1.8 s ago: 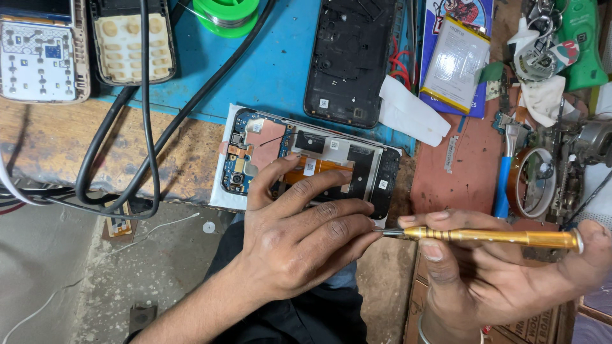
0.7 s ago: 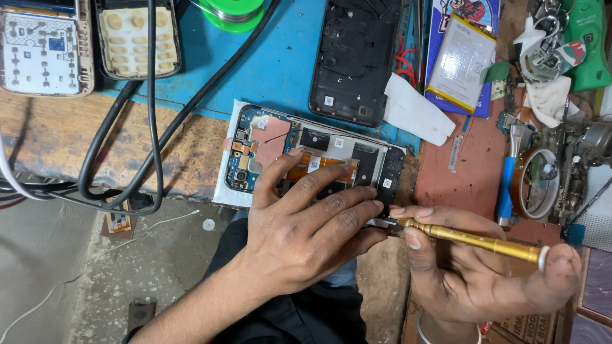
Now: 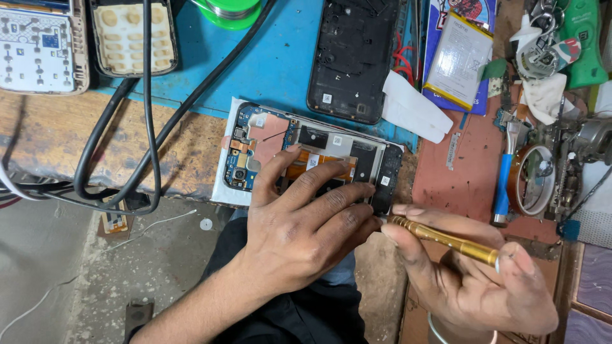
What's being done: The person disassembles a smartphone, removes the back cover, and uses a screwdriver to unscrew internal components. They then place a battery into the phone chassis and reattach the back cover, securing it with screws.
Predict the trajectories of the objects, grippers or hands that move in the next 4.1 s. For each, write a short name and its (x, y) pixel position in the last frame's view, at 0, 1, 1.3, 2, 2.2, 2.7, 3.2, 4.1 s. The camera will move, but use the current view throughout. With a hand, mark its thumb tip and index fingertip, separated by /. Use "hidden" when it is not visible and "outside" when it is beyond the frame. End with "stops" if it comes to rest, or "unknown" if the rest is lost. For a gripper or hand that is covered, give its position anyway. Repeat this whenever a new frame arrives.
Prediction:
gold precision screwdriver: (443, 239) (447, 231) (438, 234) (438, 231) (523, 167) (440, 59) (501, 98) (468, 193)
right hand: (401, 239)/(472, 239) (418, 226)/(508, 217) (414, 232)/(474, 211) (411, 228)/(483, 200) (452, 190)/(580, 173) (416, 98)/(496, 63) (467, 122)/(604, 70) (461, 202)/(549, 164)

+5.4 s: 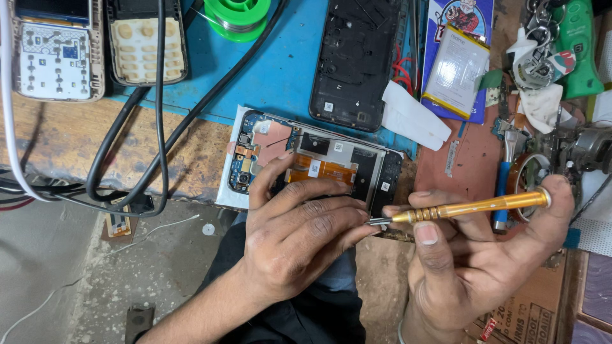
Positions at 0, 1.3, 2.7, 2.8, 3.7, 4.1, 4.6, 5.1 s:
gold precision screwdriver: (464, 208) (456, 190) (438, 181) (453, 178) (447, 183) (557, 158) (487, 134) (487, 134)
opened smartphone chassis with blue circuit board: (315, 165) (315, 165) (308, 169) (312, 167) (311, 167) (312, 170) (312, 182) (307, 188)
left hand: (374, 230)/(362, 216) (373, 226)/(357, 211) (372, 225)/(356, 213) (374, 225)/(358, 213) (376, 224)/(359, 212) (376, 232)/(355, 218) (354, 244)/(345, 241) (325, 255)/(335, 256)
right hand: (427, 217)/(548, 194) (417, 187)/(523, 201) (411, 199)/(500, 169) (421, 192)/(510, 174) (430, 187)/(470, 188) (536, 157)/(554, 167) (450, 163)/(462, 158) (348, 195)/(354, 170)

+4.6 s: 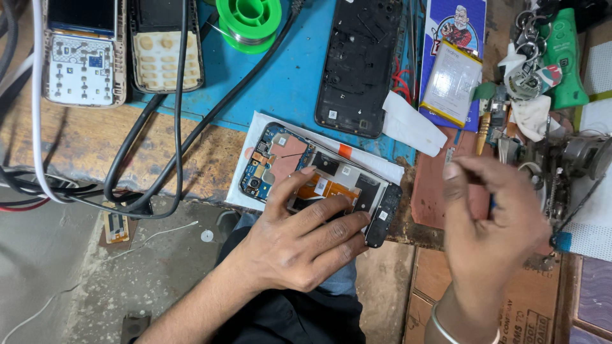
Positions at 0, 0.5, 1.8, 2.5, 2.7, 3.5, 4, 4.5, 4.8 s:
opened smartphone chassis with blue circuit board: (320, 184) (315, 190) (333, 238) (337, 254) (341, 255) (350, 260) (361, 270) (368, 269) (371, 269)
left hand: (360, 243)/(352, 239) (332, 254)/(343, 255) (332, 287)/(309, 196) (334, 301)/(318, 210) (336, 300)/(321, 210) (345, 299)/(341, 231) (342, 303)/(358, 246) (343, 307)/(351, 249) (347, 304)/(352, 247)
right hand: (449, 167)/(461, 162) (355, 196)/(359, 173) (398, 234)/(401, 205) (403, 247)/(422, 190) (406, 248)/(419, 192) (413, 239)/(420, 214) (443, 250)/(425, 224) (447, 259)/(429, 232) (444, 259)/(426, 233)

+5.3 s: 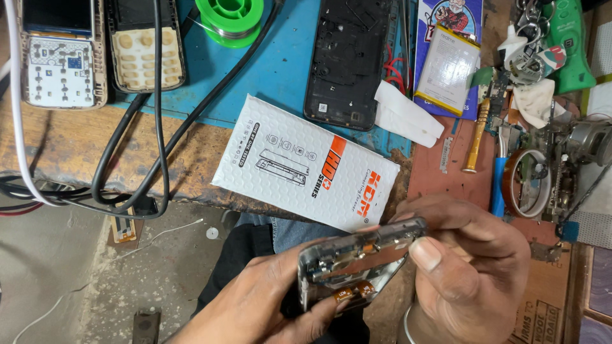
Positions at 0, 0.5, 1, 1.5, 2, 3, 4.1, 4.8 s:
opened smartphone chassis with blue circuit board: (358, 269) (351, 273) (359, 273) (346, 269) (330, 259) (352, 259) (358, 264) (354, 264)
left hand: (340, 310)/(344, 244) (336, 313)/(334, 220) (332, 316)/(343, 235) (331, 313)/(334, 220) (324, 301)/(305, 202) (340, 304)/(334, 206) (345, 285)/(341, 205) (340, 287)/(334, 204)
right hand: (434, 253)/(421, 226) (430, 258)/(428, 226) (426, 253)/(422, 224) (403, 253)/(403, 221) (384, 266)/(375, 212) (376, 243)/(399, 169) (372, 244)/(404, 168) (359, 250)/(402, 153)

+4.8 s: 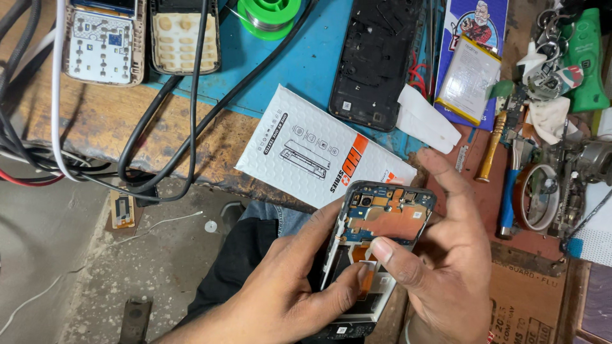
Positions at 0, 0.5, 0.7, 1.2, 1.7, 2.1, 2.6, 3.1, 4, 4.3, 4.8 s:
opened smartphone chassis with blue circuit board: (373, 256) (380, 255) (383, 257) (381, 259) (376, 256) (374, 258) (376, 258) (372, 259) (364, 259) (360, 255) (358, 251)
left hand: (359, 277)/(357, 199) (362, 279)/(364, 199) (365, 281)/(367, 200) (364, 280)/(365, 203) (361, 278)/(357, 202) (360, 281)/(357, 204) (361, 282)/(360, 204) (360, 276)/(356, 213) (350, 267)/(353, 228) (349, 259)/(349, 218) (353, 256)/(348, 207)
right hand: (381, 242)/(425, 155) (383, 242)/(428, 156) (383, 246)/(423, 160) (394, 244)/(423, 162) (400, 252)/(437, 169) (394, 250)/(431, 171) (394, 245)/(425, 172) (396, 245)/(412, 186) (401, 247)/(417, 208) (382, 269)/(383, 218) (346, 294)/(375, 208)

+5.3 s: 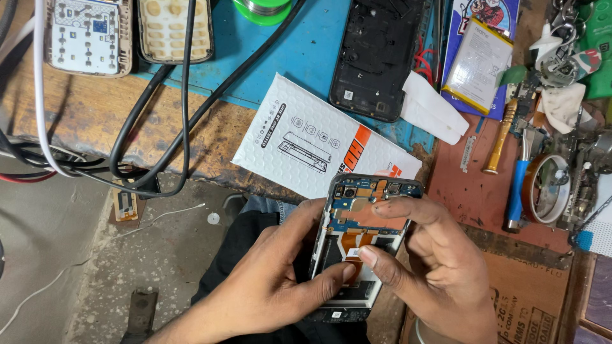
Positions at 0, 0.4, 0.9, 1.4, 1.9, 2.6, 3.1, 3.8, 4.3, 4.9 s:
opened smartphone chassis with blue circuit board: (361, 245) (360, 245) (353, 245) (355, 244) (356, 243) (352, 245) (323, 234) (316, 226) (328, 221) (342, 220)
silver phone battery with yellow edges: (477, 66) (477, 66) (477, 66) (477, 66) (477, 66) (477, 66) (478, 62) (473, 218) (372, 265) (376, 256)
left hand: (343, 276)/(348, 205) (350, 266)/(342, 216) (345, 249)/(342, 225) (333, 251)/(339, 233) (342, 254)/(340, 223) (348, 254)/(344, 221) (328, 235)/(319, 194) (317, 230)/(309, 185) (331, 235)/(322, 199) (328, 235)/(337, 197)
right hand: (371, 253)/(381, 202) (371, 249)/(376, 205) (370, 245)/(376, 211) (364, 248)/(374, 223) (363, 247)/(376, 221) (384, 239)/(380, 205) (457, 71)/(538, 47) (516, 217)/(507, 179) (397, 259)/(399, 237) (400, 252)/(408, 232)

